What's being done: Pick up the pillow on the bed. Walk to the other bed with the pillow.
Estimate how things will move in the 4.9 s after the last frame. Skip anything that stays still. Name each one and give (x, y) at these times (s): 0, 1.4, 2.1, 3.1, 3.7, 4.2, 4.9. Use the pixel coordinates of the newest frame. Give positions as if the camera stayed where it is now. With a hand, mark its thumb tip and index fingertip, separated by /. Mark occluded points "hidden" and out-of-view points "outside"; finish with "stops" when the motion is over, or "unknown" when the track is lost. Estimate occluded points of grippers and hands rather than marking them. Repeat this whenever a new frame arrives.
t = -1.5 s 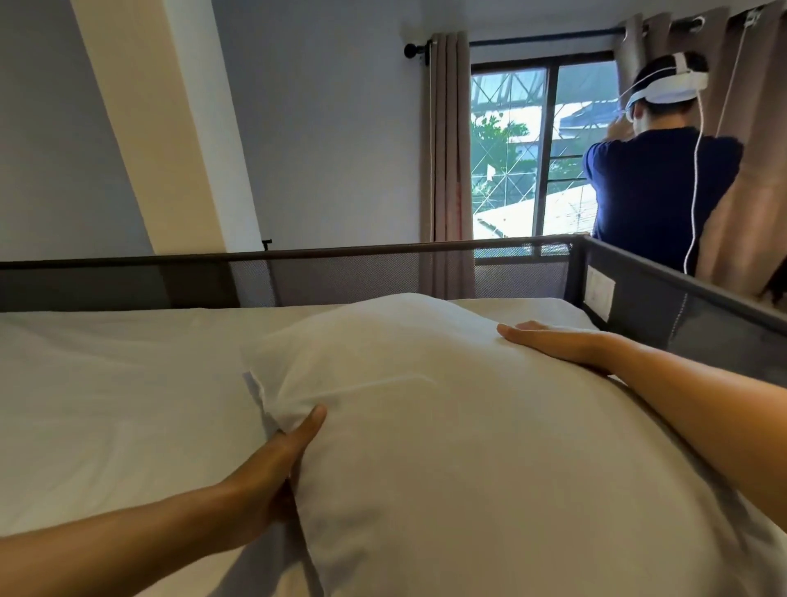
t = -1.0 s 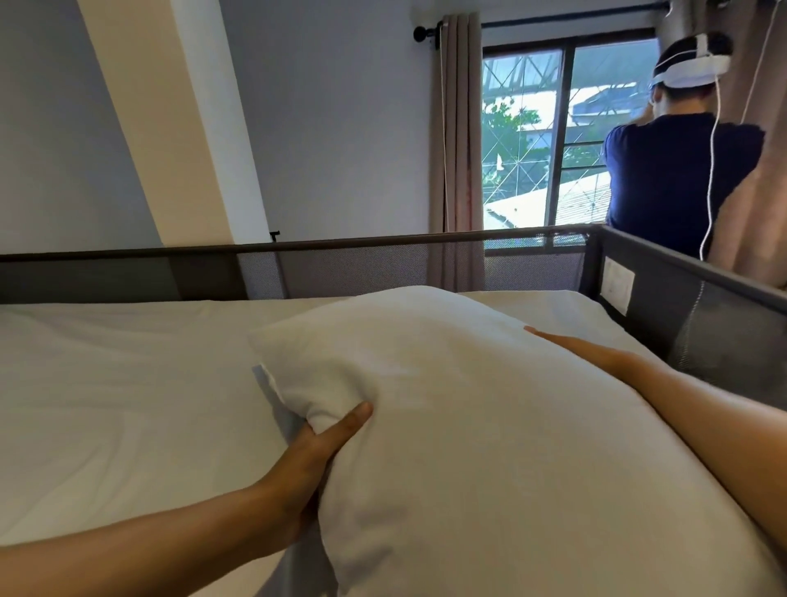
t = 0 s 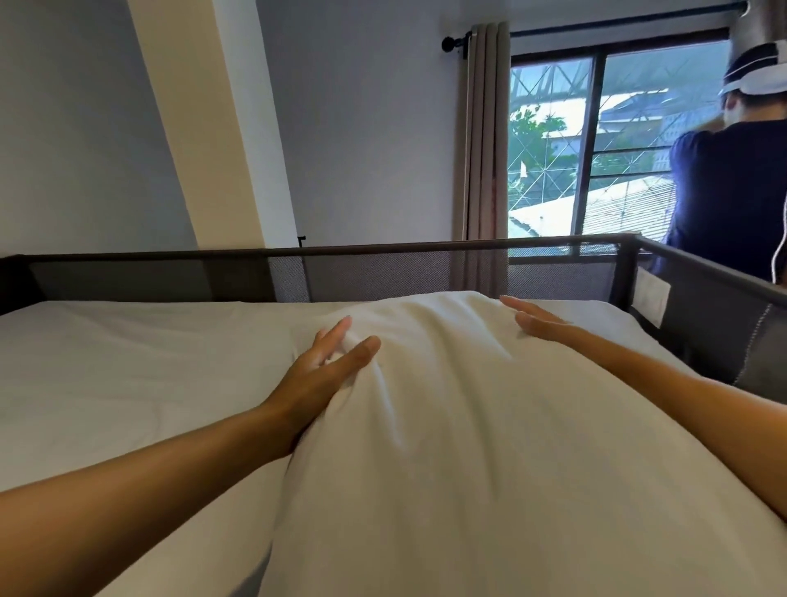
white pillow: (486, 449) outside hidden hidden hidden hidden hidden
left hand: (374, 335)/(351, 307) outside unknown
right hand: (511, 317)/(493, 299) outside unknown

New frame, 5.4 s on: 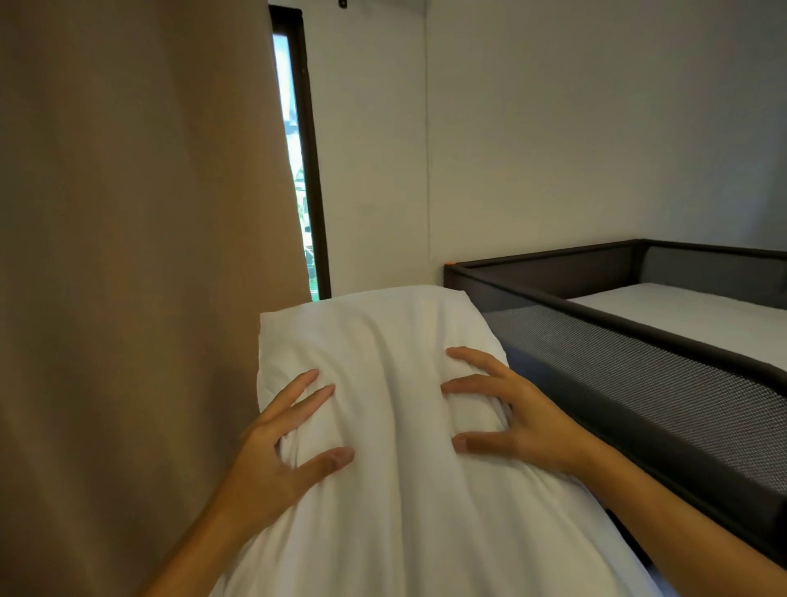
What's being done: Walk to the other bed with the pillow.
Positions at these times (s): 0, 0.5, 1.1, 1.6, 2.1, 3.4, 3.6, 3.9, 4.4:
white pillow: (406, 486) (423, 405) (472, 319) (505, 272) (537, 257) (603, 240) (610, 245) (615, 268) (598, 288)
left hand: (349, 456)/(333, 379) (374, 373)/(365, 318) (430, 286)/(422, 247) (464, 238)/(467, 207) (502, 207)/(515, 186) (584, 175)/(595, 170) (595, 185)/(607, 178) (606, 213)/(618, 206) (598, 247)/(608, 239)
right hand: (453, 442)/(439, 387) (464, 375)/(455, 332) (508, 289)/(502, 259) (537, 237)/(537, 211) (565, 207)/(571, 191) (640, 172)/(648, 168) (642, 185)/(655, 179) (654, 218)/(664, 210) (637, 254)/(648, 248)

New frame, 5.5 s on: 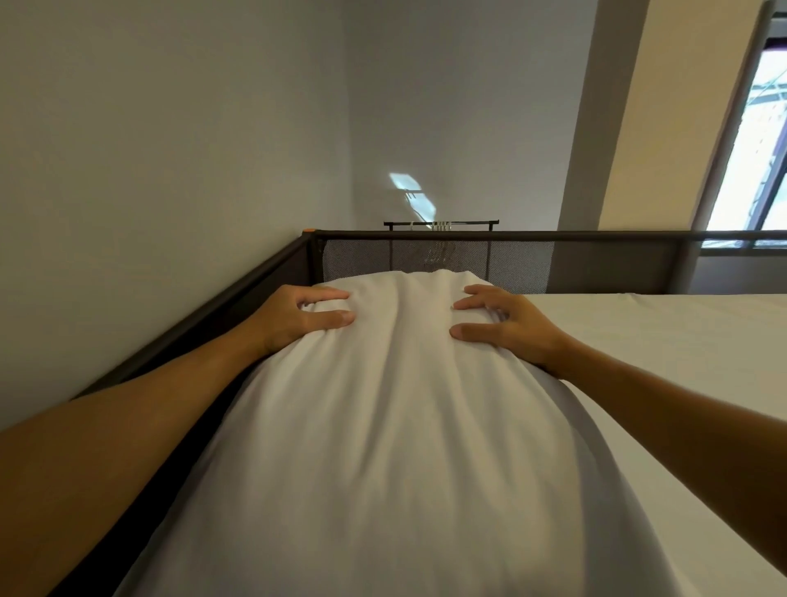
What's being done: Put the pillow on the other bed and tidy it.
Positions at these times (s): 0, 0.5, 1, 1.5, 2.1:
left hand: (351, 322)/(355, 298) (343, 317)/(341, 317) (400, 307)/(393, 293) (340, 308)/(335, 299) (340, 339)/(337, 321)
right hand: (452, 330)/(450, 307) (470, 322)/(473, 300) (422, 300)/(422, 295) (474, 313)/(488, 322) (494, 350)/(497, 354)

